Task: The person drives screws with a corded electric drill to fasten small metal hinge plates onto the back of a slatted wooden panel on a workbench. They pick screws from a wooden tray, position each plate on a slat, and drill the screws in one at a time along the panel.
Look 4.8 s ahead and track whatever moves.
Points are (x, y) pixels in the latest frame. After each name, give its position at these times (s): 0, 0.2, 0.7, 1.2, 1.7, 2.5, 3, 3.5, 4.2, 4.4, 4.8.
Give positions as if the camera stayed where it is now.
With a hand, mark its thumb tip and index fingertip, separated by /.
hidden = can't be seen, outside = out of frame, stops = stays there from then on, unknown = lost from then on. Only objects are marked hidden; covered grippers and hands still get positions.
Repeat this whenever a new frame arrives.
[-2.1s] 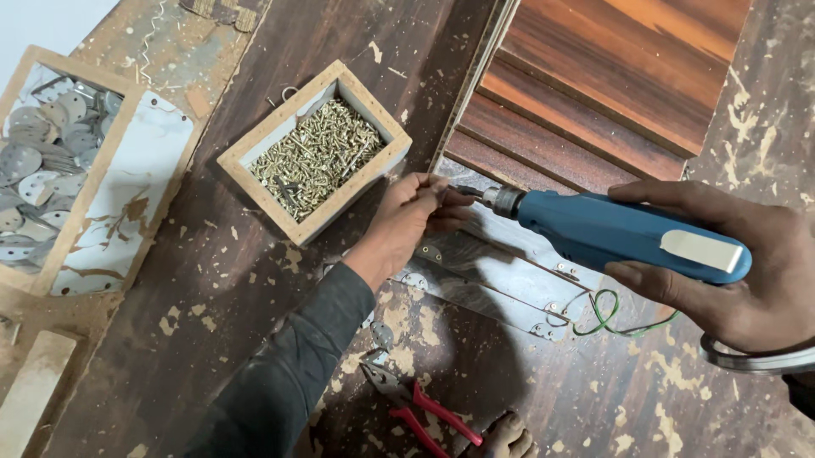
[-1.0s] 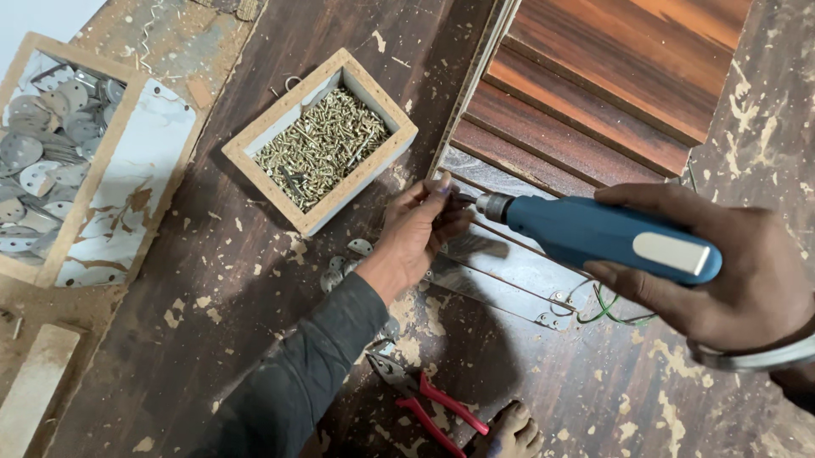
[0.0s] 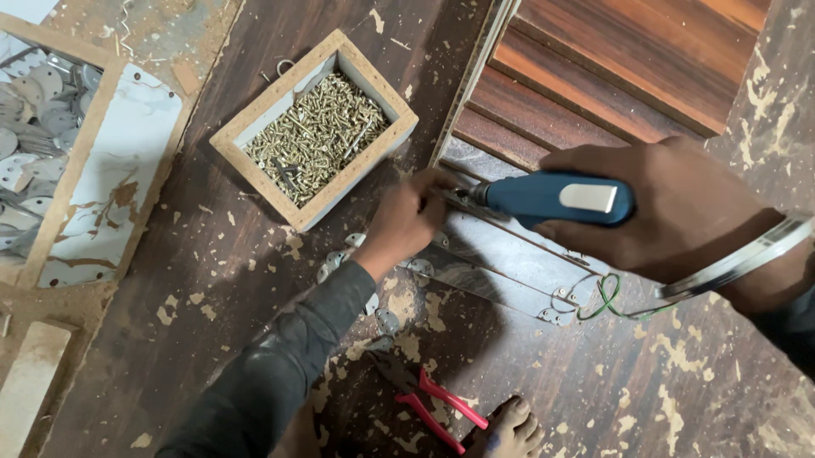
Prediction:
small brass screw: hidden hidden hidden (438, 192) hidden hidden hidden (460, 245) (548, 234) (601, 228) (601, 237)
left hand: (435, 197)/(455, 186) (421, 166)/(437, 162) (439, 132)/(460, 130) (444, 176)/(460, 173) (482, 217)/(477, 240) (484, 222)/(481, 246) (492, 222)/(487, 250) (359, 264)/(359, 245) (479, 239)/(498, 221) (550, 235)/(560, 228) (578, 235)/(588, 231)
right hand: (543, 235)/(540, 171) (521, 231)/(514, 168) (501, 201)/(495, 180) (588, 297)/(587, 217) (606, 396)/(631, 335) (587, 393)/(613, 334) (598, 395)/(623, 334) (580, 393)/(611, 342) (678, 413)/(717, 365) (728, 400)/(777, 345) (736, 393)/(766, 336)

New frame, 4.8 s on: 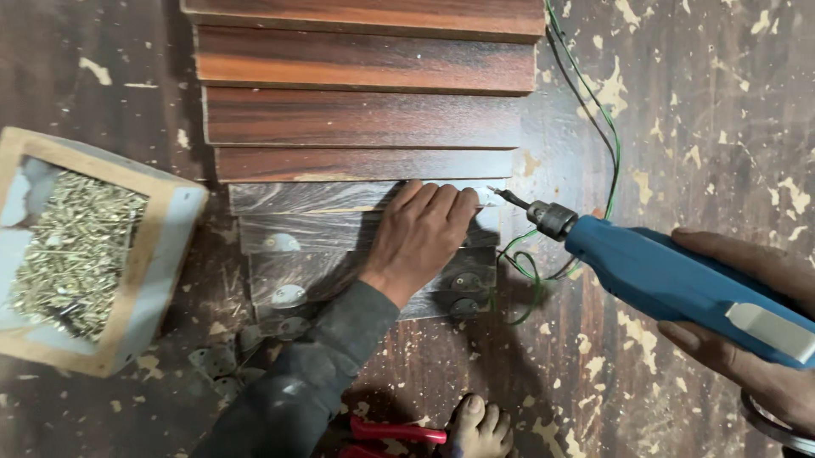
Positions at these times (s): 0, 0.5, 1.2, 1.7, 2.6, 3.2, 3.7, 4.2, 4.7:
small brass screw: (493, 190) (489, 202) (489, 200) (484, 196) (465, 197) stops
left hand: (456, 209)/(463, 201) (454, 209)/(458, 200) (449, 213)/(460, 196) (461, 208)/(459, 209) (417, 214)/(431, 203) (427, 212)/(439, 211) (432, 192)/(448, 196) (425, 193)/(440, 201) (457, 179)/(466, 187)
right hand: (671, 329)/(691, 246) (663, 326)/(681, 241) (652, 261)/(655, 184) (606, 258)/(580, 170) (602, 241)/(592, 173) (605, 197)/(589, 121) (668, 308)/(649, 221) (641, 330)/(650, 259) (671, 299)/(688, 228)

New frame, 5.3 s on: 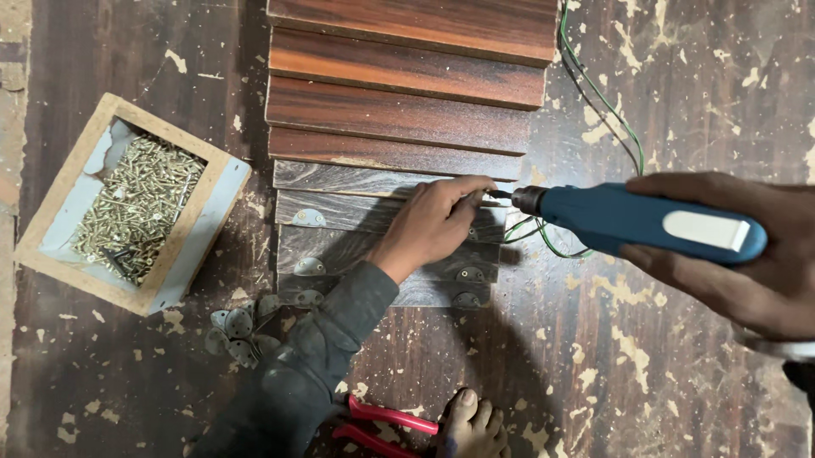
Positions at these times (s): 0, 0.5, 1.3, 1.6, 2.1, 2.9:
left hand: (466, 206)/(487, 186) (457, 217)/(482, 185) (429, 163)/(444, 198) (440, 192)/(459, 188) (403, 193)/(411, 186) (346, 195)/(362, 203)
right hand: (644, 250)/(635, 187) (584, 224)/(576, 159) (560, 227)/(555, 157) (553, 227)/(546, 165) (575, 306)/(586, 226) (515, 331)/(535, 266)

